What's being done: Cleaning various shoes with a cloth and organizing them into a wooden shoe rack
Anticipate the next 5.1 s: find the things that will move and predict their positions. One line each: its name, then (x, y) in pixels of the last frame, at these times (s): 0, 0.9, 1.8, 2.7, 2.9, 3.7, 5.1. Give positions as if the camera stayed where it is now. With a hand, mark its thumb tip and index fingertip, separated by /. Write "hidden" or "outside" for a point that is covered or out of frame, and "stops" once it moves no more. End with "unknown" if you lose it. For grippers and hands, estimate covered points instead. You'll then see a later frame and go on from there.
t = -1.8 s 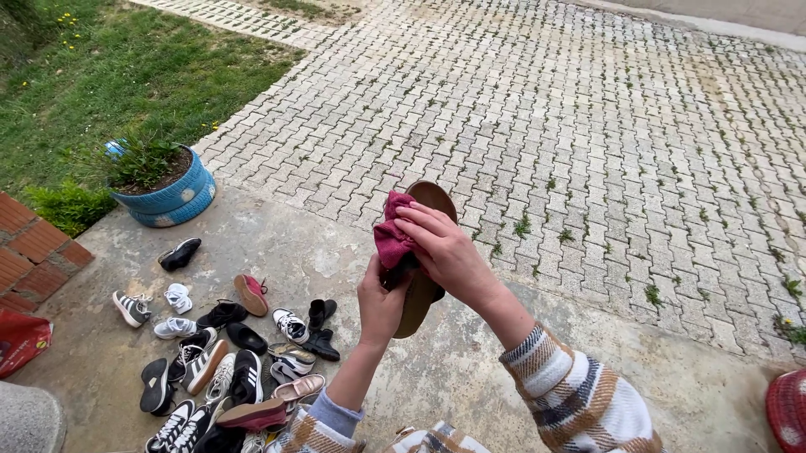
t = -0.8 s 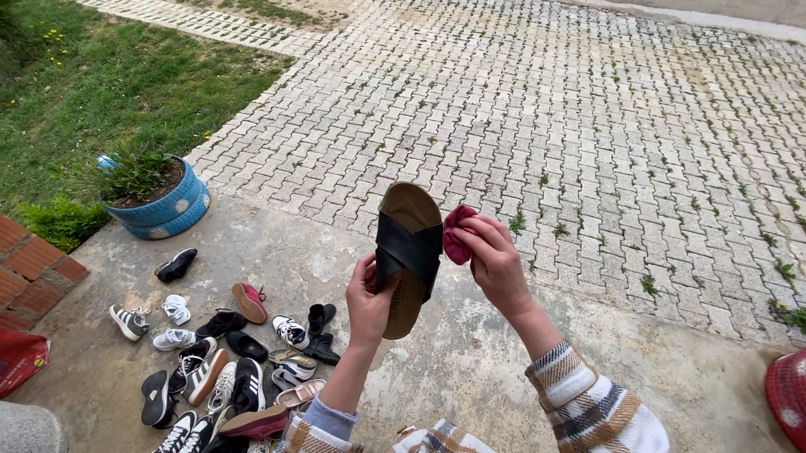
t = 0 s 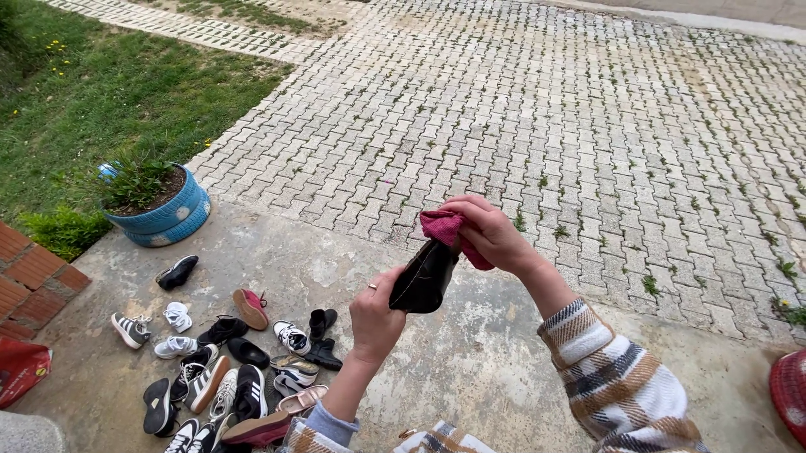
black cross-strap sandal: (424, 273) (453, 255) (456, 274) (508, 333) (536, 373) outside outside
magenta cleaning cloth: (448, 232) (496, 246) (480, 208) (606, 383) (651, 444) outside hidden
left hand: (396, 300)/(403, 269) (449, 267)/(435, 249) (448, 284)/(439, 259) (486, 336)/(493, 307) (512, 374)/(530, 346) outside outside
right hand: (460, 225)/(441, 208) (498, 237)/(495, 212) (483, 228)/(466, 216) (610, 328)/(603, 356) (641, 374)/(636, 402) outside unknown

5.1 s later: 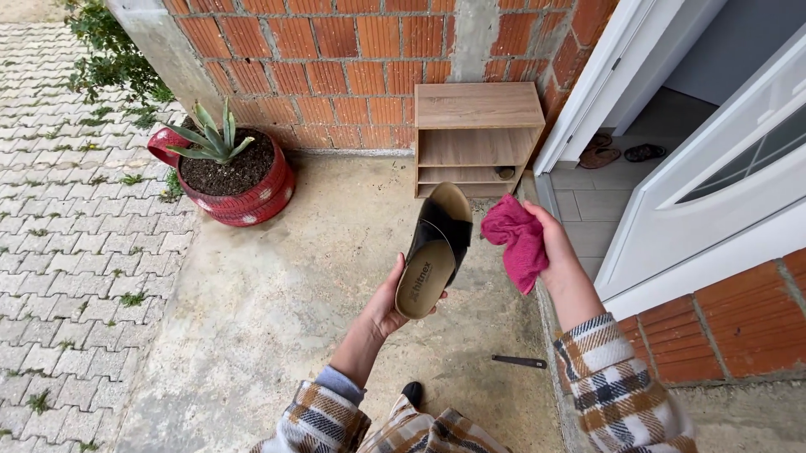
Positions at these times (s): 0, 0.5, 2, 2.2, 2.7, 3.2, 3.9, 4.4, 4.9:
black cross-strap sandal: (436, 249) (411, 196) (391, 186) (379, 173) (399, 177) (404, 188) (458, 170) (511, 164) (512, 174)
magenta cleaning cloth: (516, 240) (427, 219) (397, 255) (437, 240) (398, 213) (481, 195) (524, 164) (571, 172) (550, 197)
left hand: (401, 253)/(440, 273) (399, 213)/(422, 208) (371, 206)/(386, 200) (357, 190)/(383, 190) (381, 189)/(387, 184) (369, 177)/(395, 195) (433, 132)/(449, 168) (459, 147)/(464, 160) (475, 170)/(471, 168)
right hand: (522, 209)/(513, 215) (429, 222)/(436, 202) (416, 256)/(404, 258) (441, 232)/(431, 236) (412, 208)/(406, 206) (461, 174)/(468, 186) (501, 153)/(497, 151) (551, 159)/(548, 159) (536, 183)/(536, 187)

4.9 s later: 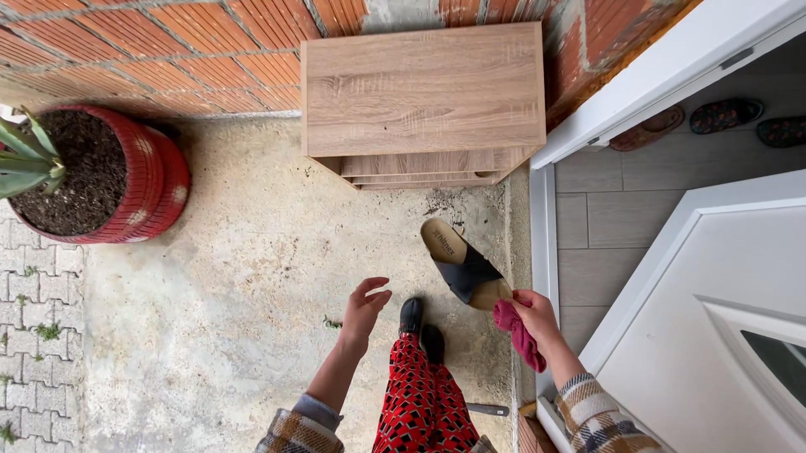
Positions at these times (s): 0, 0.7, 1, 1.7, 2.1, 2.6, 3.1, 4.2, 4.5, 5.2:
black cross-strap sandal: (465, 266) (455, 205) (450, 194) (450, 184) hidden hidden hidden hidden hidden (461, 186)
magenta cleaning cloth: (518, 332) (478, 263) (466, 245) (462, 207) (463, 203) (464, 204) (462, 203) (443, 259) (426, 269) (378, 324)
left hand: (390, 296)/(387, 281) (422, 253)/(422, 246) (424, 243)/(424, 238) (431, 239)/(432, 235) (427, 237)/(429, 233) (428, 238)/(430, 235) (428, 242)/(430, 239) (428, 257)/(431, 266) (415, 277)/(417, 277) (339, 291)/(347, 315)
right hand: (499, 300)/(502, 295) (471, 241)/(477, 241) (465, 226)/(470, 224) (460, 192)/(467, 190) (464, 189)/(468, 187) (468, 190)/(470, 191) (468, 190)/(470, 193) (460, 248)/(450, 243) (457, 244)/(430, 238) (396, 305)/(374, 290)

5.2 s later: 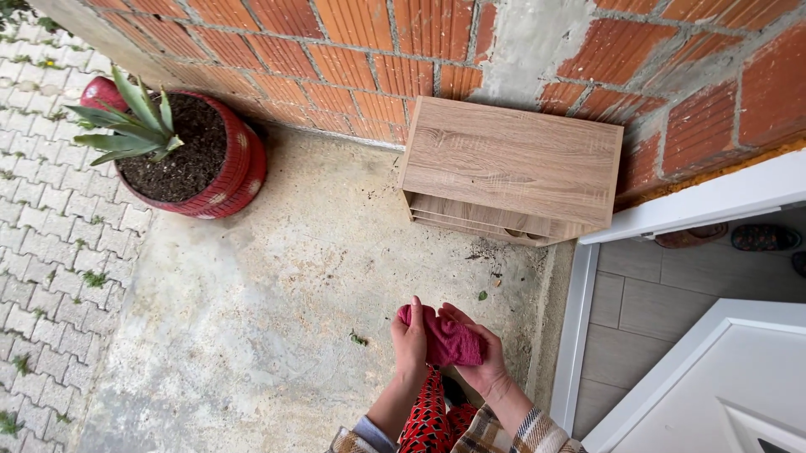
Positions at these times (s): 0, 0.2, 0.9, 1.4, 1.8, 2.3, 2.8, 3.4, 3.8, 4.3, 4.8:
magenta cleaning cloth: (445, 337) (446, 356) (415, 413) outside outside outside outside outside outside outside outside
left hand: (415, 298)/(417, 322) (409, 311)/(411, 342) (327, 401)/(360, 380) outside outside outside outside outside outside outside outside
right hand: (466, 323)/(444, 305) (463, 327)/(424, 336) (420, 387)/(400, 385) (309, 426)/(300, 444) outside outside outside outside outside outside outside

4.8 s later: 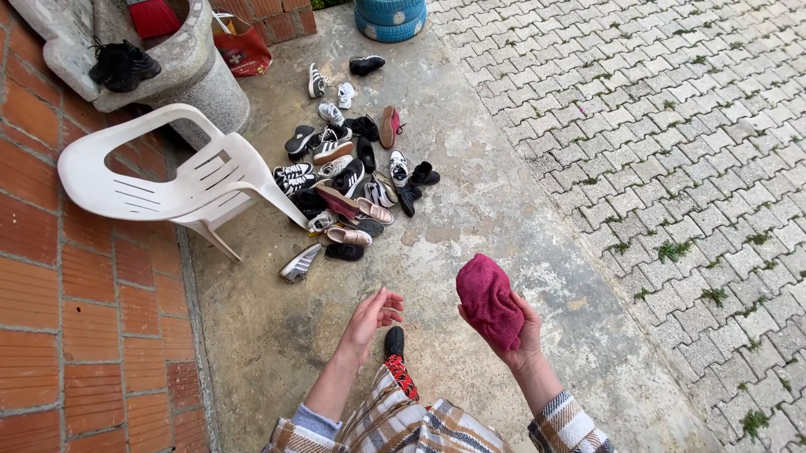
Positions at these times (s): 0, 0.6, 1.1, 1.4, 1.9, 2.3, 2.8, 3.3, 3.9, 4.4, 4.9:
magenta cleaning cloth: (490, 302) (438, 201) (423, 164) (418, 128) (425, 114) (414, 116) (395, 130) (386, 163) (395, 199) stops
left hand: (383, 288)/(402, 298) (346, 196)/(364, 208) (333, 175)/(350, 187) (335, 143)/(350, 155) (346, 106)/(360, 116) (335, 117)/(347, 127) (335, 133)/(343, 141) (357, 165)/(360, 169) (373, 197)/(367, 193) (377, 203)/(370, 196) (365, 187)/(365, 179)
right hand: (507, 286)/(488, 285) (453, 186)/(439, 189) (435, 148)/(421, 156) (428, 115)/(415, 124) (430, 105)/(422, 113) (417, 106)/(412, 115) (398, 122)/(394, 131) (389, 155)/(386, 164) (398, 194)/(396, 201) (401, 204)/(400, 211) (402, 197)/(401, 204)

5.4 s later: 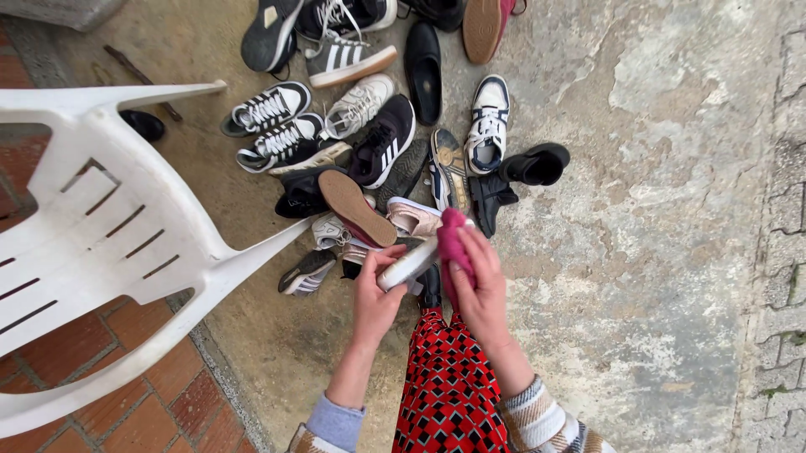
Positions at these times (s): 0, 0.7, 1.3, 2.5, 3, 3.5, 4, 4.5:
magenta cleaning cloth: (455, 248) outside hidden hidden hidden hidden hidden hidden
grey slip-on shoe with white sole: (413, 263) outside hidden hidden hidden hidden hidden hidden
left hand: (411, 288)/(400, 267) outside outside unknown
right hand: (455, 264)/(456, 233) outside unknown

